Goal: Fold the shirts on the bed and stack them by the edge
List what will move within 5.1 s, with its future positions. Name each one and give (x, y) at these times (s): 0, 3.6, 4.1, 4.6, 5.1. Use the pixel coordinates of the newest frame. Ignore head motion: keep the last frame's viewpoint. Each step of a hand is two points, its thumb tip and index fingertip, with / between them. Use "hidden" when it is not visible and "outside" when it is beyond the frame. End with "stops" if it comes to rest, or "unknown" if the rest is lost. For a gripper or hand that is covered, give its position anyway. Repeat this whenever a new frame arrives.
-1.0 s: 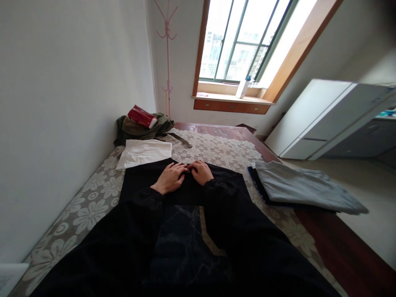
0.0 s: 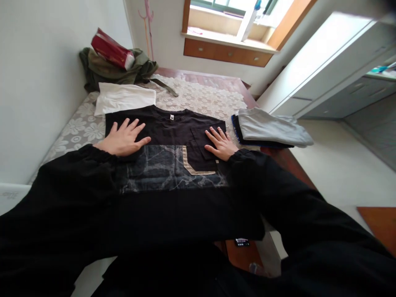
black T-shirt with patterned chest panel: (172, 172) (169, 170) (171, 161) (167, 146) (171, 149)
right hand: (205, 147)/(205, 133) outside/(358, 172) (297, 144)/(313, 131) (277, 112)/(279, 104) (221, 115)/(219, 114)

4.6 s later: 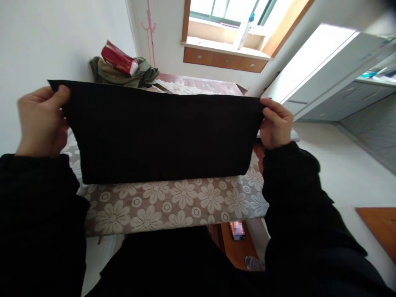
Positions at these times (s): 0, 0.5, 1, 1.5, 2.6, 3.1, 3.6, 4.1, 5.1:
black T-shirt with patterned chest panel: (166, 138) (170, 144) (170, 146) (169, 140) (167, 135) (166, 135) (165, 137) (167, 137) (169, 138)
left hand: (74, 90)/(77, 95) (117, 108)/(114, 111) (120, 108)/(116, 108) (118, 110)/(112, 101) (174, 158)/(173, 141) (172, 155)/(170, 138) (151, 153)/(148, 137) (167, 133)/(165, 124) (156, 129)/(150, 119)
right hand: (258, 108)/(261, 101) (215, 114)/(214, 113) (212, 119)/(209, 113) (211, 115)/(211, 107) (173, 161)/(172, 142) (172, 160)/(172, 141) (193, 153)/(192, 137) (175, 136)/(172, 125) (188, 130)/(189, 119)

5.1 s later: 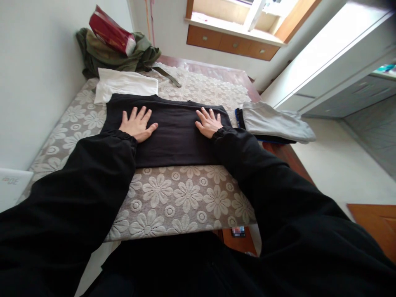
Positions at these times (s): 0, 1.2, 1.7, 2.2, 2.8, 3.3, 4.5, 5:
black T-shirt with patterned chest panel: (172, 132) (170, 133) (170, 133) (171, 132) (170, 132) (170, 131) (171, 154) (174, 152)
left hand: (157, 123)/(151, 111) (149, 128)/(141, 114) (143, 151)/(140, 131) (101, 175)/(107, 162) (91, 171)/(99, 155) (88, 169)/(96, 150) (53, 131)/(55, 130) (100, 128)/(99, 129)
right hand: (193, 124)/(194, 112) (192, 129)/(195, 116) (209, 150)/(208, 134) (240, 168)/(236, 162) (244, 165)/(238, 162) (242, 164)/(237, 161) (264, 137)/(261, 138) (235, 133)/(234, 132)

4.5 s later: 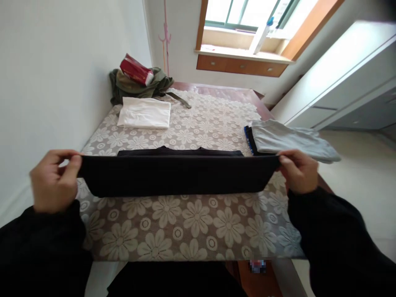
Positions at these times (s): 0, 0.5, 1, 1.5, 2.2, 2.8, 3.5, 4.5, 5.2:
left hand: (86, 153)/(87, 151) (120, 148)/(119, 147) (182, 174)/(181, 154) (184, 182)/(182, 153) (183, 187)/(183, 154) (183, 188)/(183, 153) (184, 187)/(182, 154) (183, 192)/(182, 154) unknown
right hand: (276, 158)/(273, 158) (245, 151)/(244, 150) (189, 180)/(184, 156) (185, 190)/(182, 156) stops

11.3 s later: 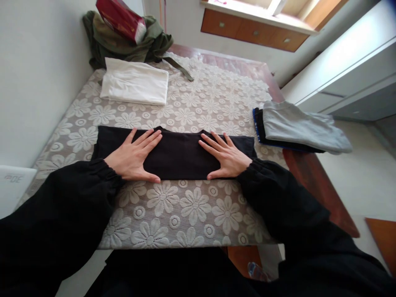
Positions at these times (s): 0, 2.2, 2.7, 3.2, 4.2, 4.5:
black T-shirt with patterned chest panel: (178, 155) (169, 148) (217, 156) stops
left hand: (161, 179)/(163, 135) (93, 95)/(82, 81) (165, 123)/(171, 131) (187, 166)/(197, 155) (186, 166)/(198, 148) (187, 167)/(198, 148)
right hand: (205, 181)/(198, 142) (211, 128)/(186, 144) (270, 112)/(221, 130) (241, 157)/(241, 139) (241, 157)/(244, 146) (246, 157)/(252, 133)

